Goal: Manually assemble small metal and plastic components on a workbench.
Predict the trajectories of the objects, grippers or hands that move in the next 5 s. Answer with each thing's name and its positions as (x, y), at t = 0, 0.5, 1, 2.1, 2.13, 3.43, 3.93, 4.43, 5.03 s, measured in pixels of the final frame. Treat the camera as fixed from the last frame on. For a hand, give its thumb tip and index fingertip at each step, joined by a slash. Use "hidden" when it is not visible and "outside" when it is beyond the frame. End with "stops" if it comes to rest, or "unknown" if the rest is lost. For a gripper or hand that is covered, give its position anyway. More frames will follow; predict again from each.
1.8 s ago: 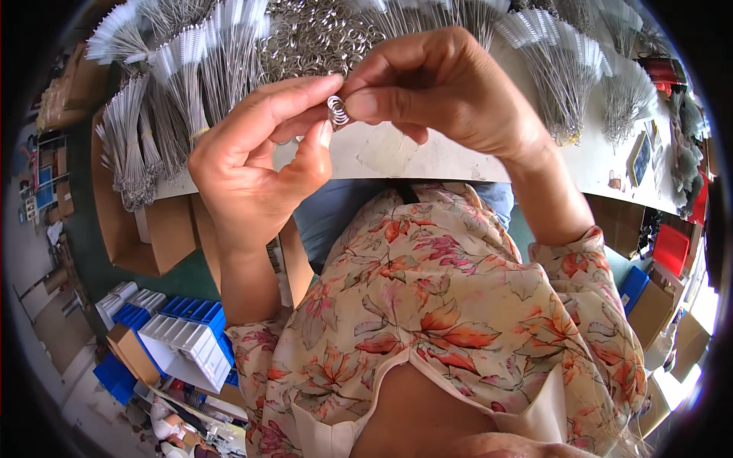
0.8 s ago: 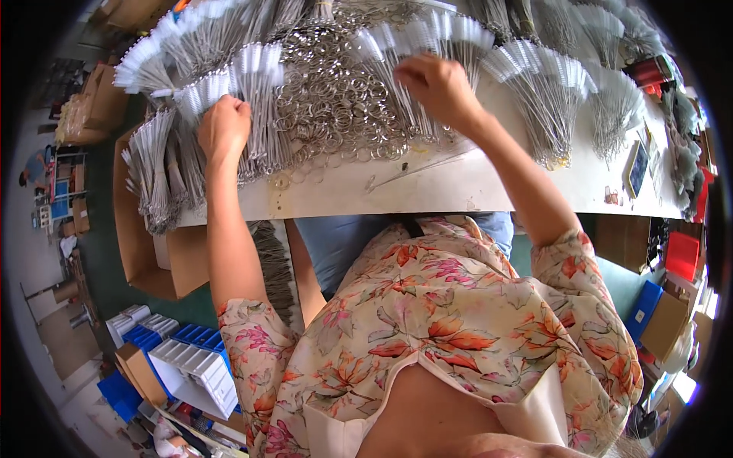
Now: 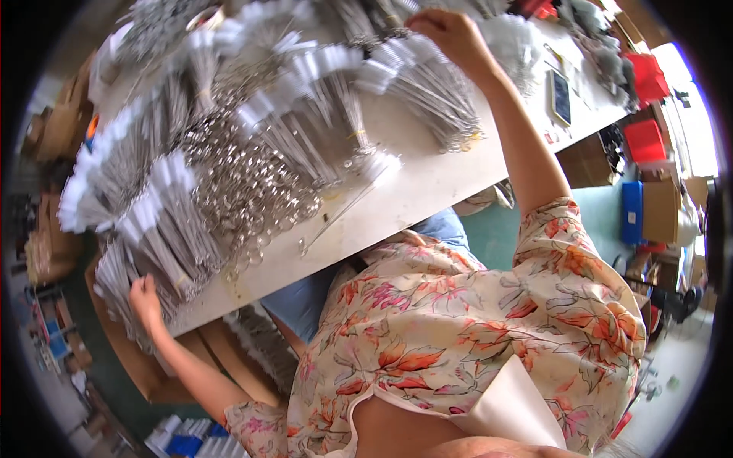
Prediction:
wire brush set on a metal ring: (349, 204) (349, 204) (349, 204) (349, 204) (349, 204) (332, 228) (327, 237) (319, 237) (288, 243)
small bunch of white-tipped wire brushes: (403, 27) (425, 39) (494, 37) (305, 159) (302, 178) (301, 250) (305, 230) (269, 231) (272, 233)
left hand: (149, 274)/(148, 280) (128, 289)/(123, 282) (134, 282)/(142, 269) (333, 217)/(270, 184) (322, 218)/(220, 177) (272, 254)/(277, 240) (280, 245)/(261, 218) (263, 240)/(241, 211) (249, 232)/(254, 221)
right hand: (413, 27)/(411, 26) (435, 55)/(436, 53) (500, 42)/(499, 42) (324, 168)/(314, 174) (320, 184)/(314, 187) (311, 249)/(307, 244) (310, 231)/(307, 237) (278, 227)/(278, 227) (281, 231)/(279, 225)

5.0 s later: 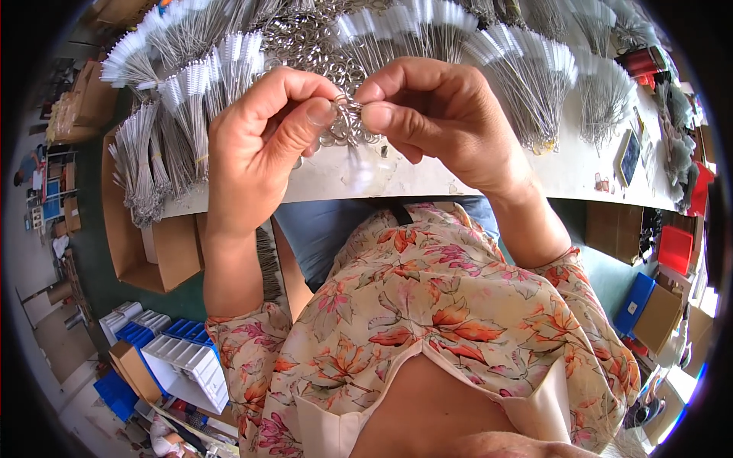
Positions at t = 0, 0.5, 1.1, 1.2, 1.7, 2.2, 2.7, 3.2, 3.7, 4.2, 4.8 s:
wire brush set on a metal ring: (355, 143) (334, 138) (272, 169) (242, 186) (250, 232) (268, 235) hidden hidden hidden hidden hidden
small bunch of white-tipped wire brushes: (354, 117) (331, 132) (270, 173) (240, 190) hidden hidden hidden hidden hidden hidden hidden
left hand: (327, 106)/(335, 101) (293, 107)/(302, 98) (204, 128)/(233, 114) (172, 149)/(197, 128) (286, 236)/(285, 238) (268, 212)/(268, 203) (188, 124)/(199, 108) (196, 22)/(191, 27) (183, 20)/(177, 25) outside (242, 0)/(237, 8)
right hand: (368, 117)/(364, 114) (339, 124)/(332, 118) (280, 157)/(279, 149) (271, 161)/(270, 143) (339, 184)/(333, 177) (337, 185)/(330, 180) (377, 70)/(370, 61) outside outside outside outside

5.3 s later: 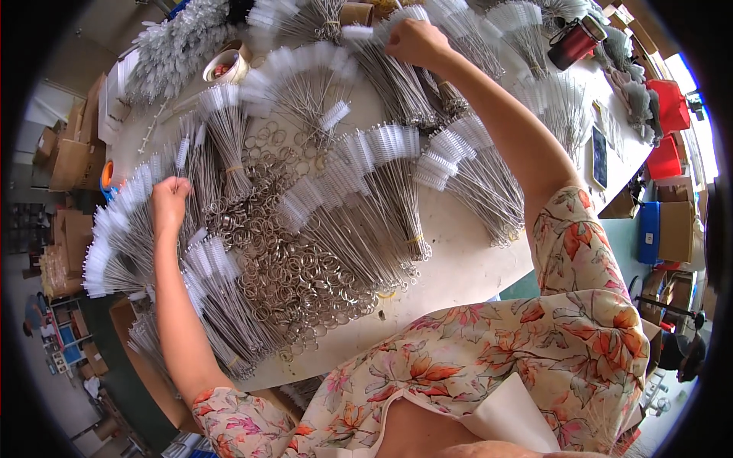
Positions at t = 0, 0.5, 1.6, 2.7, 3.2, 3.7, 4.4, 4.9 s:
bunch of white-tipped wire brushes: (186, 163) (141, 176) (308, 179) (411, 297) (475, 253) (341, 301) (329, 324) (329, 333)
metal split ring: hidden hidden hidden hidden (346, 295) (331, 315) (329, 355) (319, 348)
left hand: (185, 180)/(186, 183) (148, 199)/(144, 195) (352, 245)/(346, 218) (404, 335)/(400, 331) (343, 307)/(344, 305) (328, 335)/(331, 327) (331, 376)/(316, 373) (319, 371)/(309, 359)
right hand: (388, 43)/(394, 40) (393, 36)/(389, 32) (395, 127)/(376, 135) (413, 325)/(410, 322) (416, 302)/(415, 299) (355, 335)/(348, 329) (348, 377)/(344, 372) (345, 367)/(342, 362)

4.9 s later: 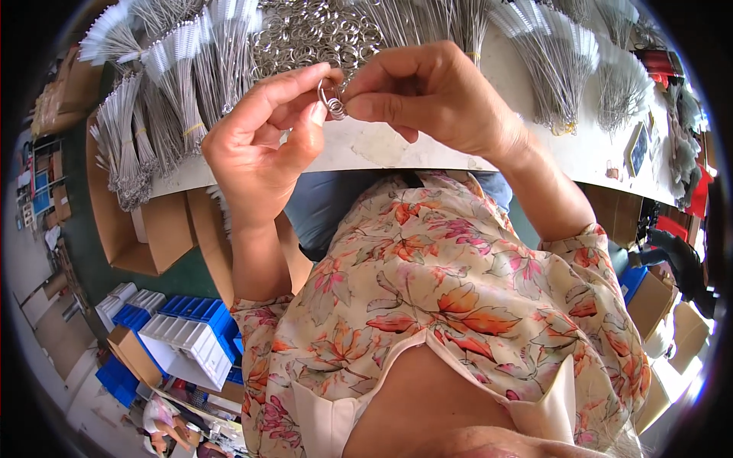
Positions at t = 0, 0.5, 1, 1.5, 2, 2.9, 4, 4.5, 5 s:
bunch of white-tipped wire brushes: (338, 109) (432, 136) (432, 136) (432, 136) (432, 136) (432, 136) (432, 136) (432, 136) (414, 124)
metal split ring: (328, 93) (353, 152) (353, 152) (353, 152) (353, 152) (353, 152) hidden hidden (345, 140)
small bunch of white-tipped wire brushes: hidden hidden outside (536, 3) (528, 35) (626, 61) (435, 43) (443, 132) (511, 148)
left hand: (319, 106)/(320, 69) (231, 52)/(219, 58) (233, 42)/(225, 46) (152, 116)/(153, 125) (149, 117)/(149, 124) (126, 95)/(130, 87) (440, 110)/outside (446, 147)/(434, 125) (341, 141)/(336, 146)
right hand: (360, 110)/(355, 111) (381, 136)/(377, 127) (402, 3)/outside (553, 14)/(549, 12) (538, 49)/(537, 50) (641, 67)/(639, 68) (457, 51)/(436, 63) (446, 134)/(433, 153) (426, 152)/(424, 146)

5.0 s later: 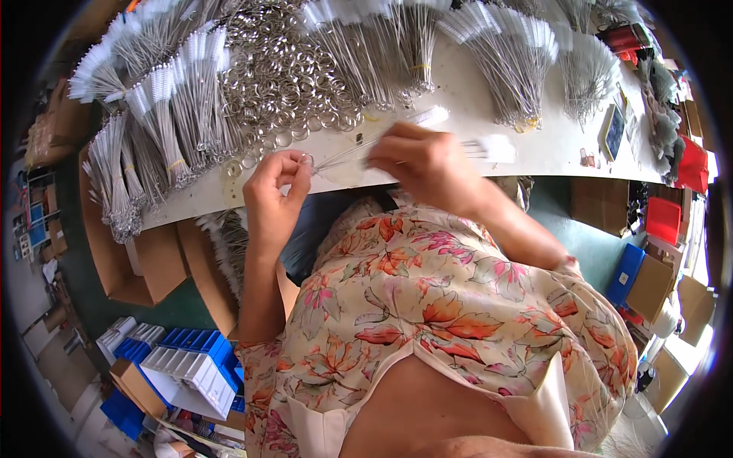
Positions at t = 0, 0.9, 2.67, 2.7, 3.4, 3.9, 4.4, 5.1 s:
bunch of white-tipped wire brushes: (372, 141) (333, 131) (208, 166) (196, 184) (208, 253) hidden hidden hidden
metal split ring: (307, 164) (297, 108) (147, 130) (133, 151) hidden hidden hidden hidden
small bunch of white-tipped wire brushes: (464, 150) (304, 96) (194, 183) (185, 199) hidden hidden hidden hidden
left hand: (304, 165)/(300, 170) (284, 119)/(273, 77) (126, 142)/(147, 116) (110, 157)/(129, 128) (239, 207)/(238, 201) (216, 224)/(219, 219) (140, 34)/(137, 34) outside
right hand: (380, 166)/(378, 161) (317, 92)/(307, 106) (273, 133)/(272, 120) (280, 135)/(277, 123) (312, 188)/(312, 185) (308, 180)/(305, 174) (381, 64)/(373, 56) outside

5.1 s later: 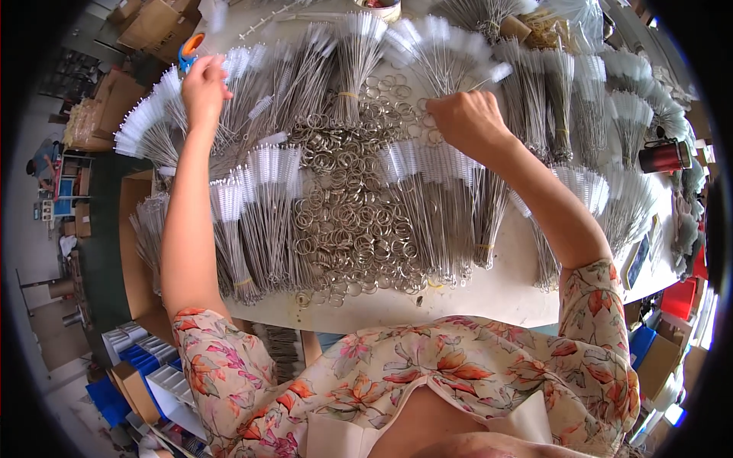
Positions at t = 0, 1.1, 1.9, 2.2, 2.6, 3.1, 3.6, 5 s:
handful of white-tipped wire brushes: (212, 34) (298, 54) (296, 58) (295, 57) (251, 41) (265, 61) (280, 190) (572, 263)
left hand: (221, 56)/(224, 60) (290, 84)/(280, 86) (288, 88)/(279, 85) (277, 86)/(271, 89) (257, 71)/(252, 72) (274, 96)/(283, 96) (282, 228)/(301, 224) (443, 314)/(448, 300)
right hand: (442, 113)/(438, 112) (461, 144)/(461, 150) (508, 34)/(505, 36) (529, 65)/(534, 66) (524, 77)/(529, 72) (548, 60)/(551, 66) (586, 81)/(588, 78) (527, 274)/(524, 270)

